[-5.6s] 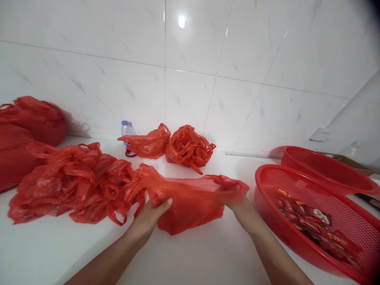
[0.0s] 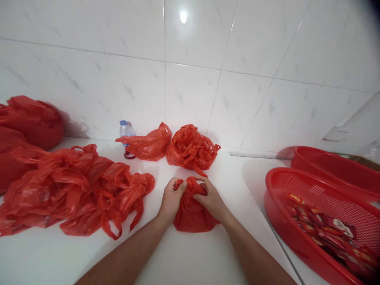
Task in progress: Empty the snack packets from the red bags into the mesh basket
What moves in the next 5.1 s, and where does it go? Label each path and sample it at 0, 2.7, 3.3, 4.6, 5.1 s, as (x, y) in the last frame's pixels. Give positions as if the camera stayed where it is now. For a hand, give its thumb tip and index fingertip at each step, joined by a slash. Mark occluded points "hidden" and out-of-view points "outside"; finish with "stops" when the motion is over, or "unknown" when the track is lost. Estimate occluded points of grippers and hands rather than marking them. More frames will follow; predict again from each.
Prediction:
red plastic bag: (194, 210) (108, 193) hidden hidden hidden
left hand: (187, 182)/(183, 188) (127, 216)/(125, 188) (183, 209)/(192, 196) (189, 170)/(192, 166) (205, 171)/(196, 152)
right hand: (195, 195)/(194, 179) (205, 198)/(204, 195) (205, 197)/(201, 197) (211, 173)/(213, 162) (203, 169)/(207, 158)

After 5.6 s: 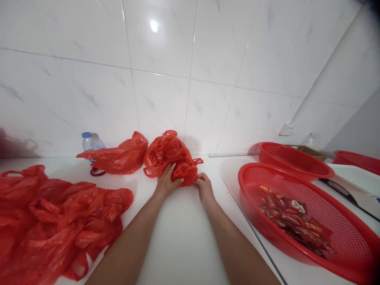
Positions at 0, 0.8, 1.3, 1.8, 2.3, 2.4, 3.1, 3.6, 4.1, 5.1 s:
red plastic bag: (186, 172) (203, 192) (189, 181) (197, 178) (193, 184) (192, 183) (191, 188) (196, 204) (202, 200) (185, 204)
left hand: (180, 177)/(174, 164) (197, 202)/(198, 185) (183, 188)/(182, 187) (187, 191)/(181, 175) (184, 187)/(184, 188) (188, 189)/(187, 190) (168, 180)/(172, 184) (183, 186)/(185, 192) (201, 215)/(202, 204) (169, 217)/(168, 227)
right hand: (195, 181)/(198, 181) (213, 180)/(211, 181) (203, 187)/(204, 187) (216, 181)/(219, 189) (207, 187)/(204, 177) (197, 193)/(200, 179) (211, 184)/(212, 182) (197, 193)/(201, 199) (204, 192)/(208, 189) (219, 180)/(222, 175)

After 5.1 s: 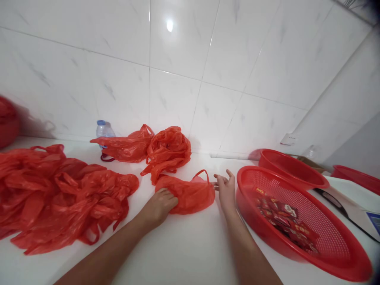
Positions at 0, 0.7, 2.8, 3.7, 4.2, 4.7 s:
red plastic bag: (187, 194) (193, 200) (188, 199) (189, 200) stops
handful of red snack packets: hidden hidden hidden (276, 201) (282, 196) (199, 196)
left hand: (171, 203)/(170, 212) (170, 211)/(174, 210) (168, 193)/(166, 182) (168, 194)/(167, 183) (169, 194)/(162, 177) (166, 192)/(161, 180)
right hand: (220, 176)/(222, 173) (204, 194)/(203, 190) unknown

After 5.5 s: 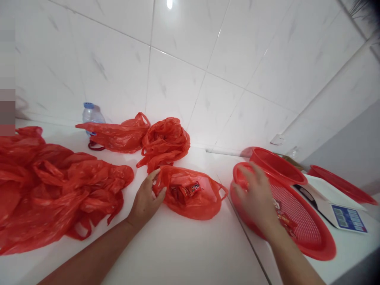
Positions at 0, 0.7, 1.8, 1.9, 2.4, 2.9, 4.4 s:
red plastic bag: (190, 194) (191, 193) (185, 193) (185, 191) (184, 187) (180, 196) (188, 206)
left hand: (165, 187)/(158, 169) (165, 173)/(160, 165) unknown
right hand: (240, 181)/(244, 166) (223, 188)/(223, 191) (203, 193)/(206, 170) (201, 182)/(199, 174) (201, 166)/(196, 167) (196, 173)/(194, 175) (186, 174)/(183, 180)

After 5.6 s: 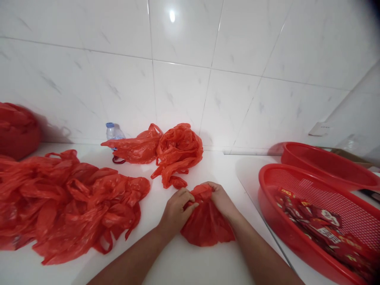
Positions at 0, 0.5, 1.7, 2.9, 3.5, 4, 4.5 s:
red plastic bag: (206, 219) (206, 216) (218, 221) (98, 198) (102, 190) (101, 186) (99, 180)
left hand: (194, 203)/(192, 207) (192, 209)/(189, 216) (207, 240)/(212, 219) (130, 218)/(126, 186) (113, 214)/(127, 194) (110, 206)/(122, 189) (106, 197)/(117, 183)
right hand: (202, 196)/(200, 192) (213, 183)/(210, 180) (210, 187)/(208, 184) (209, 188)/(208, 186) stops

